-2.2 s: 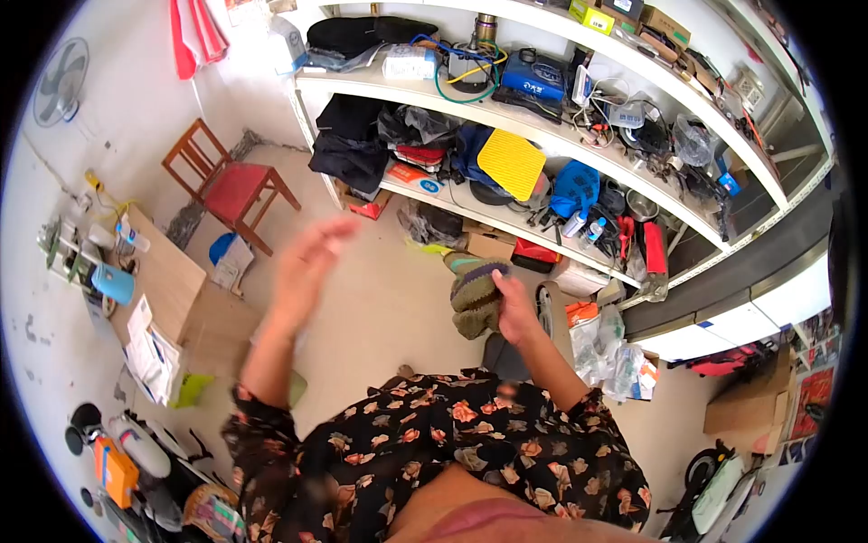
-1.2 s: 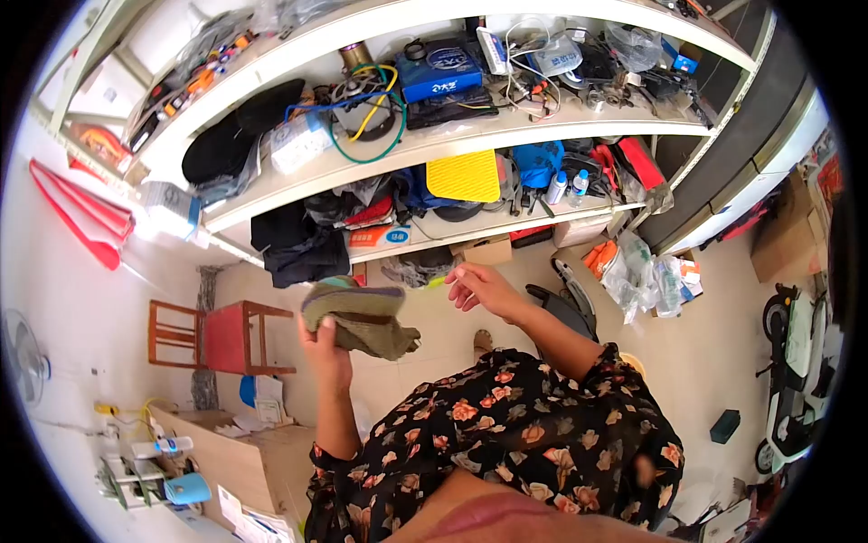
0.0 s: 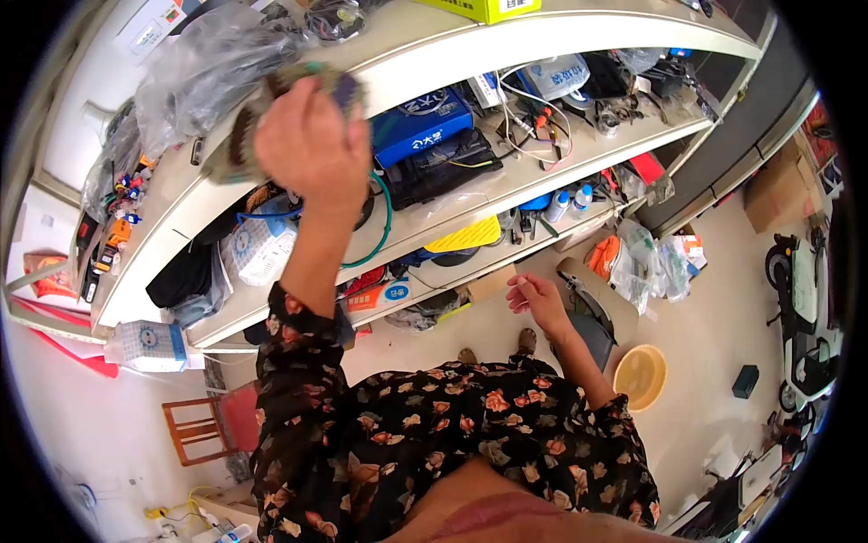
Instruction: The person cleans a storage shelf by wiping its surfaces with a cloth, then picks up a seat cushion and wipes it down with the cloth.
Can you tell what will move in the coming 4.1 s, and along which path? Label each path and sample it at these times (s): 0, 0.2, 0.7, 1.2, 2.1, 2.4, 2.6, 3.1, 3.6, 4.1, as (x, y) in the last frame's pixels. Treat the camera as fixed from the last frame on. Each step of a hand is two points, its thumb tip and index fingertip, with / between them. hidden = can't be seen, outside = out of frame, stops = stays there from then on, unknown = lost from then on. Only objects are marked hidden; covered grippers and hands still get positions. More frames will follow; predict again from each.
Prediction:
olive green cloth: (271, 122) (330, 88) (572, 193) (592, 184) (493, 33) (409, 89) (531, 29) (317, 129) (421, 53) (407, 72)
lime green box: (488, 8) (488, 8) (488, 8) outside outside stops
left hand: (358, 103)/(326, 89) (434, 102)/(396, 81) (512, 41)/outside outside (317, 27)/outside (315, 3)/outside (310, 3)/outside outside outside unknown
right hand: (520, 279)/(509, 286) (511, 256)/(502, 242) (587, 194)/(600, 157) (604, 189)/(615, 152) (444, 30)/(421, 16) (351, 55)/(339, 49) (534, 9)/outside (285, 99)/(290, 97) (394, 43)/(368, 41) (374, 41)/(348, 43)

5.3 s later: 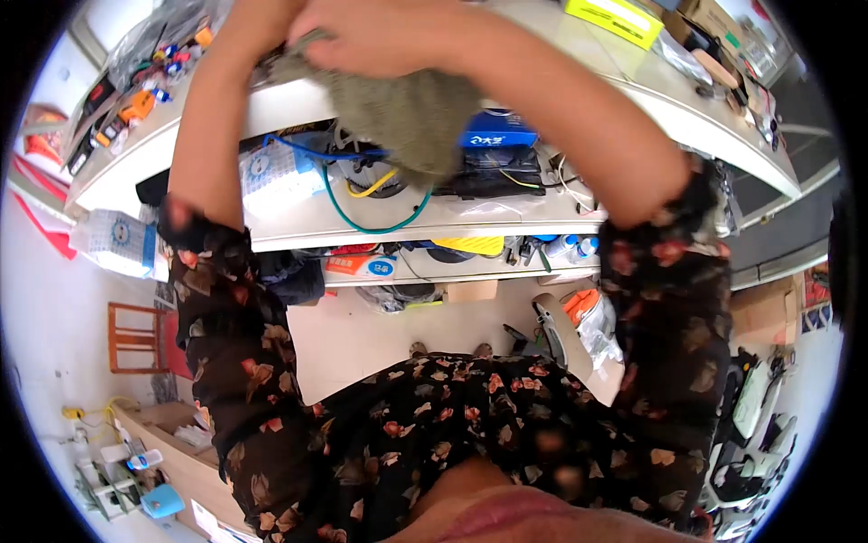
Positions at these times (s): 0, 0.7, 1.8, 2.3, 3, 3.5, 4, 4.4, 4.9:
olive green cloth: (400, 111) (663, 147) (409, 203) (370, 135) (449, 99) (334, 110) (365, 122) (436, 105) (337, 107)
left hand: outside outside (378, 171)/(360, 119) (409, 52)/(433, 30) (513, 51)/(533, 46) (390, 46)/(429, 37) (389, 48)/(427, 40) (491, 40)/(500, 46) (382, 48)/(411, 38)
right hand: (311, 54)/(305, 51) (687, 148)/(681, 117) (541, 213)/(533, 171) (615, 98)/(619, 76) (609, 97)/(609, 74) (606, 96)/(607, 74) stops

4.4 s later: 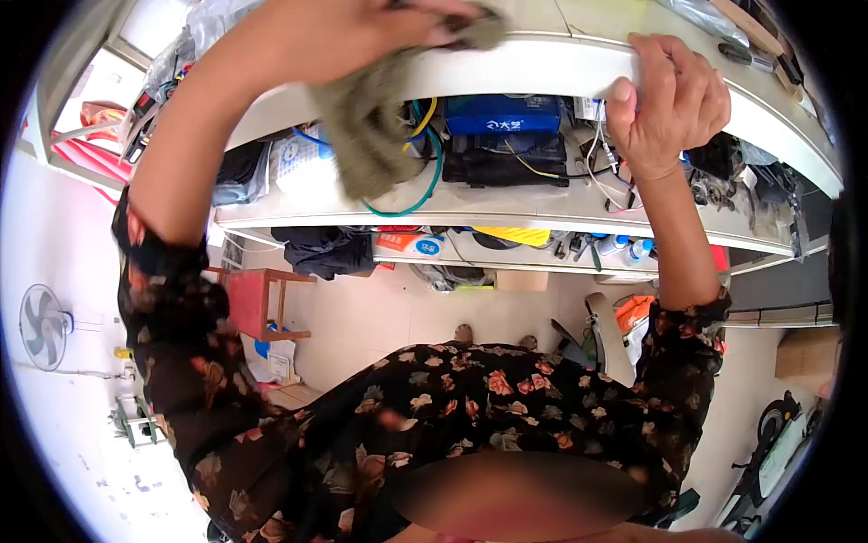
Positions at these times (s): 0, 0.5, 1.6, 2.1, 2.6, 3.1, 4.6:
olive green cloth: (373, 115) (286, 131) (367, 113) (219, 174) (400, 99) (216, 175) (257, 178)
left hand: (430, 23)/(449, 26) (325, 61)/(358, 40) (408, 28)/(433, 9) (252, 95)/(269, 69) (464, 10)/(458, 1) (209, 148)/(226, 111) (279, 90)/(299, 54)

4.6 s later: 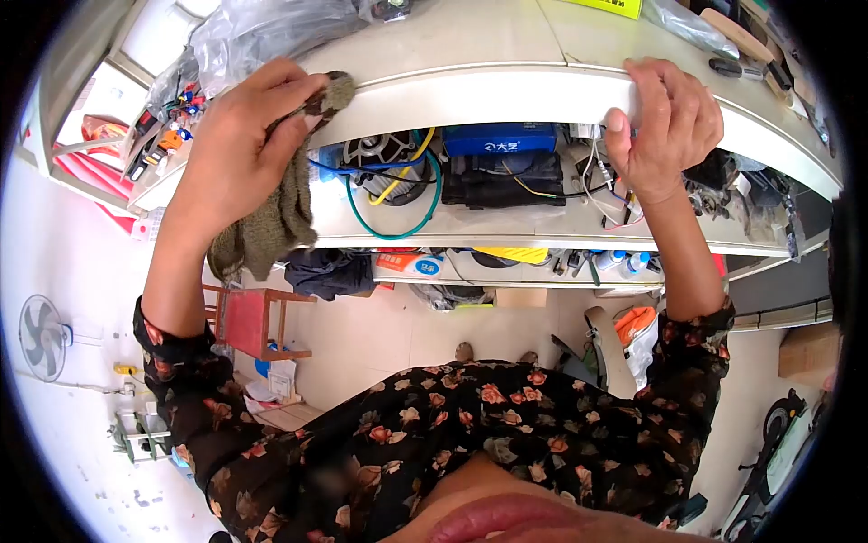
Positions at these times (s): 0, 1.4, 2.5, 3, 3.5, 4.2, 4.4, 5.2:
olive green cloth: (274, 204) (758, 250) (785, 133) (740, 105) (668, 76) (820, 187) (828, 227) hidden
left hand: (294, 119)/(312, 83) (742, 66)/(767, 80) (731, 24)/(758, 41) unknown
right hand: (617, 98)/(629, 61) (745, 255)/(790, 234) (793, 102)/(782, 73) unknown

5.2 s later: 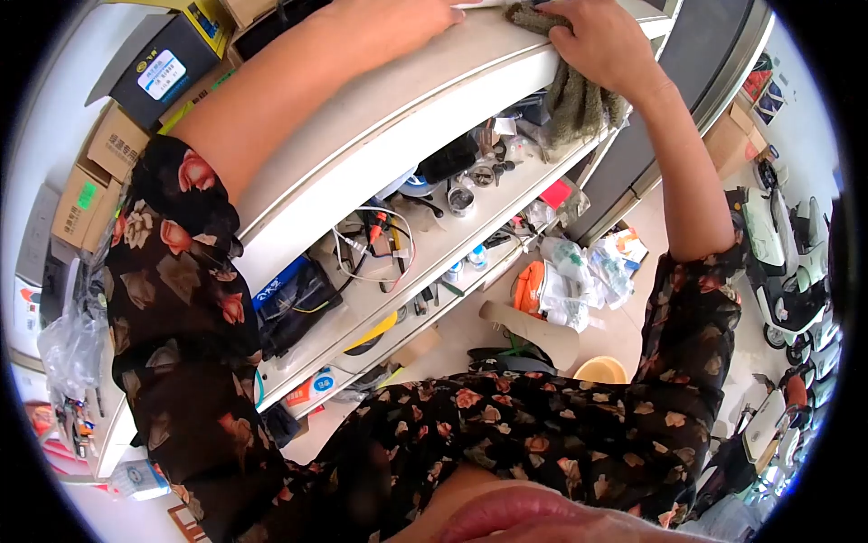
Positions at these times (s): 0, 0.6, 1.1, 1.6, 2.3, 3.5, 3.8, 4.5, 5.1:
olive green cloth: (576, 81) (506, 112) (557, 94) (593, 82) (446, 177) (624, 127) (509, 34) (383, 130) (336, 220)
left hand: (444, 17)/(448, 10) (428, 4)/outside unknown
right hand: (566, 27)/(558, 16) (477, 47)/(445, 40) unknown

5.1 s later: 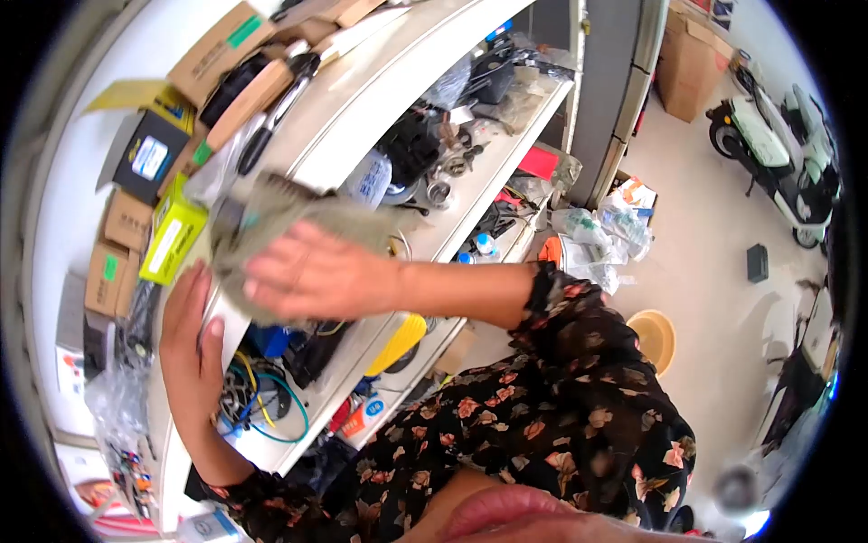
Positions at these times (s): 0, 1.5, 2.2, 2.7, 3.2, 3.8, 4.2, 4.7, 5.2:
olive green cloth: (292, 231) hidden outside (278, 223) (194, 443) (212, 506) (169, 480) (164, 491) (169, 494)
left hand: (211, 321)/(202, 276) (219, 304)/(190, 269) (213, 301)/(177, 256) (224, 396)/(206, 372) (261, 476)/(239, 461) (210, 514)/(204, 503) (187, 470)/(162, 475) (175, 486)/(163, 490) (187, 487)/(168, 494)
right hand: (298, 274)/(262, 271) outside outside (299, 237)/(257, 213) (218, 443)/(180, 448) (231, 480)/(203, 484) (186, 425)/(165, 424) (184, 429)/(163, 430) (140, 513)/(135, 518)

